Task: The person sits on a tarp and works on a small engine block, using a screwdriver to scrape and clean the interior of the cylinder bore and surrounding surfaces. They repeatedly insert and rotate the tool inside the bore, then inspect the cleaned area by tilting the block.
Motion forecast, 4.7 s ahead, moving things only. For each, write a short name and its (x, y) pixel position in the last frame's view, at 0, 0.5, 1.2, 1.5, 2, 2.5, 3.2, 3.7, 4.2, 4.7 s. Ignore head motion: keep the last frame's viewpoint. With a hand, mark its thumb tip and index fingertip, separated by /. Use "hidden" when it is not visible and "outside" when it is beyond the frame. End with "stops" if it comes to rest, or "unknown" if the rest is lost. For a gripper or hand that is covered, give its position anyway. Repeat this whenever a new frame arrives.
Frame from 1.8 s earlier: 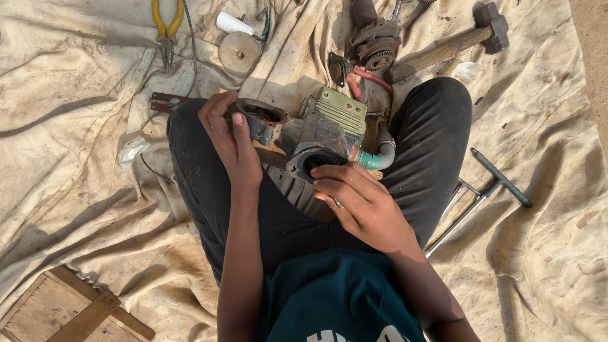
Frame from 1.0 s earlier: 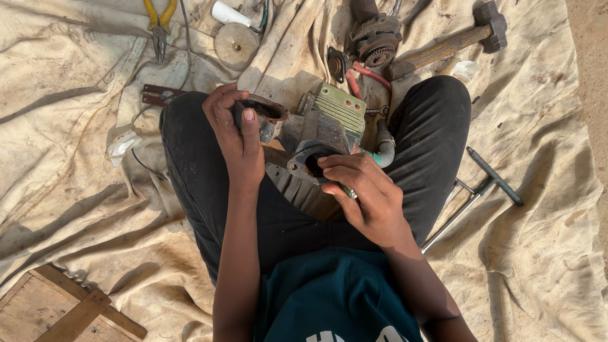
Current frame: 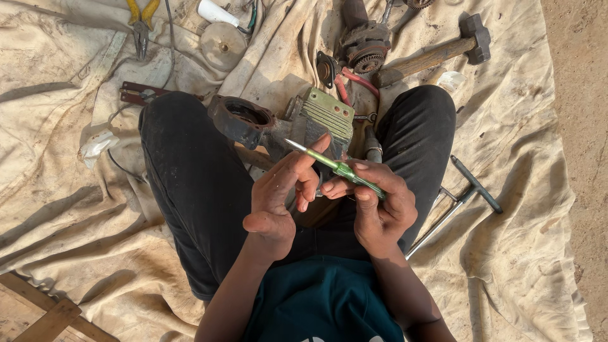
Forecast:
green screwdriver: (339, 169) (339, 178) (332, 172) (334, 175) (334, 174) (367, 192) (332, 197) (330, 181) (327, 193) (334, 185)
left hand: (243, 230)/(319, 145) (212, 232)/(295, 150) (206, 221)/(282, 148) (204, 222)/(282, 150) (206, 213)/(286, 134) (216, 174)/(246, 119) (236, 155)/(264, 119) (234, 152)/(262, 118) (229, 150)/(259, 117) (219, 153)/(260, 116)
right hand: (365, 191)/(362, 169) (362, 192)/(353, 177) (343, 186)/(345, 176) (343, 187)/(343, 178) (346, 188)/(345, 178) (374, 201)/(393, 191) (310, 196)/(321, 181) (319, 186)/(328, 172) (321, 193)/(327, 183) (321, 187)/(334, 176)

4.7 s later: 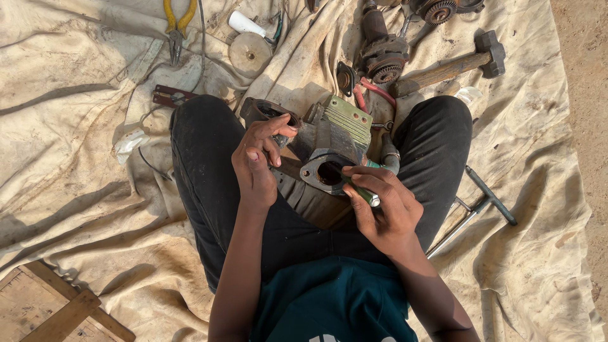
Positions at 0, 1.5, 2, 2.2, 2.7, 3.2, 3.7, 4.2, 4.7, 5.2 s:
green screwdriver: (355, 186) (365, 181) (366, 201) (374, 203) (362, 208) (359, 218) (349, 207) (346, 197) (341, 199) (337, 202)
left hand: (249, 152)/(286, 119) (245, 152)/(277, 127) (239, 156)/(269, 129) (239, 156)/(269, 129) (240, 155)/(269, 127) (239, 156)/(269, 129) (237, 156)/(267, 128) (235, 156)/(265, 128) (231, 156)/(262, 129) (241, 181)/(267, 130)
right hand: (343, 188)/(356, 178) (366, 186)/(373, 170) (366, 205)/(379, 191) (371, 208)/(384, 192) (364, 215)/(380, 201) (352, 232)/(372, 219) (333, 210)/(346, 199) (335, 208)/(347, 191) (332, 215)/(348, 201) (328, 212)/(344, 202)

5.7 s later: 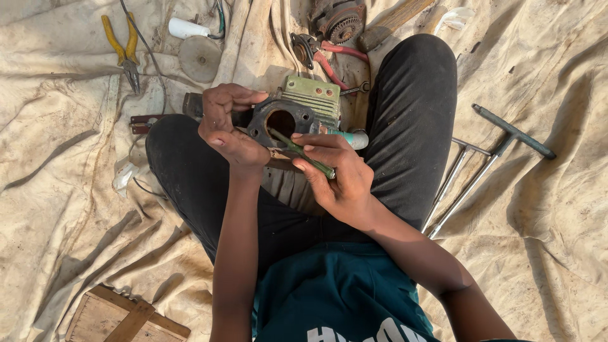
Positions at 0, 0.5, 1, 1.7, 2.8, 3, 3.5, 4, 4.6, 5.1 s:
dark metal pump housing with bent pipe: (275, 122) (280, 132) (276, 133) (266, 141) (277, 118) (274, 131) (268, 131) (256, 123) stops
green screwdriver: (302, 154) (302, 161) (298, 162) (295, 129) (328, 119) (321, 134) (295, 151) (287, 135) (298, 132) (308, 134)
left hand: (208, 145)/(242, 97) (185, 191)/(226, 142) (188, 192)/(228, 144) (193, 170)/(230, 128) (235, 135)/(240, 98) (229, 128)/(231, 111) (198, 176)/(257, 107) (167, 153)/(234, 101) (180, 137)/(244, 94) (179, 138)/(245, 94)
right hand: (298, 165)/(311, 156) (292, 175)/(307, 152) (291, 172)/(298, 156) (274, 140)/(283, 125) (284, 153)/(318, 104) (276, 166)/(295, 95) (267, 175)/(287, 106) (263, 166)/(282, 98) (262, 158)/(279, 95) (271, 159)/(282, 101)

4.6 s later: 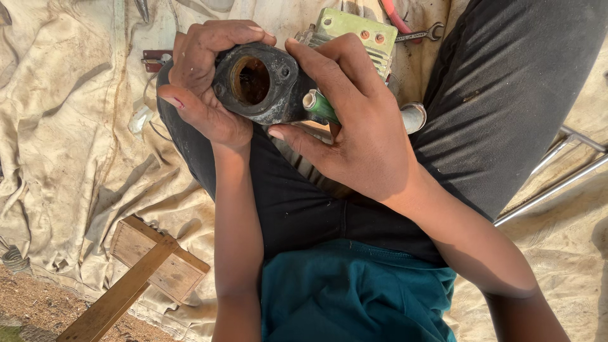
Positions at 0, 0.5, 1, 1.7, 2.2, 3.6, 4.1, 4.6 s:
dark metal pump housing with bent pipe: (261, 84) (261, 86) (283, 88) (263, 85) (264, 88) (256, 145) (263, 142) (253, 132)
green screwdriver: (322, 106) (336, 111) (358, 110) (359, 100) (440, 124) (332, 148) (341, 128) (300, 153)
left hand: (154, 106)/(255, 39) (152, 107)/(255, 39) (246, 85)/(201, 69) (171, 98)/(271, 38) (161, 85)/(267, 31) (211, 188)/(293, 90) (215, 182)/(294, 91) (205, 166)/(287, 92)
right hand: (271, 135)/(296, 50) (284, 138)/(301, 59) (303, 131)/(310, 66) (293, 129)/(309, 57) (516, 122)/(478, 88) (283, 144)/(304, 137) (310, 129)/(327, 128) (264, 158)/(285, 151)

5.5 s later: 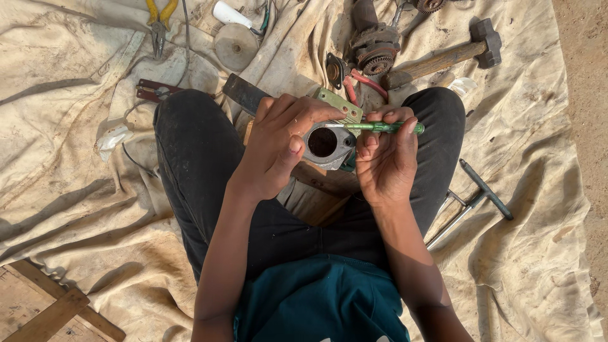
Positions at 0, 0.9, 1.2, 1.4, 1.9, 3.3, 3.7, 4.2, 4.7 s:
dark metal pump housing with bent pipe: (321, 143) (319, 145) (323, 136) (324, 122) (316, 119) (294, 154) (286, 165) (325, 170) (358, 140)
green screwdriver: (374, 126) (398, 116) (375, 135) (379, 129) (378, 127) (404, 147) (391, 135) (405, 130) (494, 82)
left hand: (297, 142)/(338, 114) (295, 148)/(321, 116) (303, 144)/(326, 108) (269, 112)/(268, 82) (200, 70)/(227, 82) (165, 106)/(210, 125) (157, 111)/(187, 122) (206, 160)/(250, 162) (185, 120)/(252, 126)
right hand: (416, 122)/(394, 121) (422, 121)/(408, 116) (365, 124)/(351, 121) (366, 116)/(357, 114) (366, 111)/(352, 105) (408, 123)/(398, 120) (415, 122)/(393, 102) (459, 142)/(427, 133) (600, 124)/(518, 98)

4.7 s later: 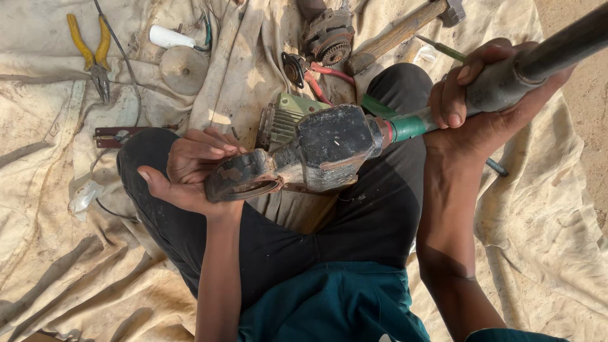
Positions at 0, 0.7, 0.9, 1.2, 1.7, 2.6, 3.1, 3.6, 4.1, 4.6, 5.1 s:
dark metal pump housing with bent pipe: (325, 150) (279, 104) (259, 100) (255, 97) (242, 99) (227, 106) (225, 103) (225, 108) (231, 103) stops
green screwdriver: (454, 54) (248, 133) (345, 97) (322, 89) (300, 103) (309, 84) (301, 81) (291, 88) (286, 89) (304, 82) (292, 95)
left hand: (143, 170)/(215, 157) (148, 169)/(193, 159) (159, 165)/(187, 192) (135, 174)/(165, 197) (111, 179)/(140, 202) (84, 182)/(115, 206) (73, 181)/(109, 206) (51, 211)/(2, 258) (256, 132)/(253, 111) (256, 125)/(228, 95) (260, 124)/(221, 86)
right hand: (574, 81)/(482, 67) (216, 157)/(226, 142) (323, 85)/(315, 88) (301, 76)/(303, 74) (278, 104)/(279, 85) (263, 126)/(276, 76) (264, 121)/(265, 109) (265, 128)/(266, 119) (263, 135)/(265, 121) (289, 93)/(282, 77) (312, 66)/(288, 98)

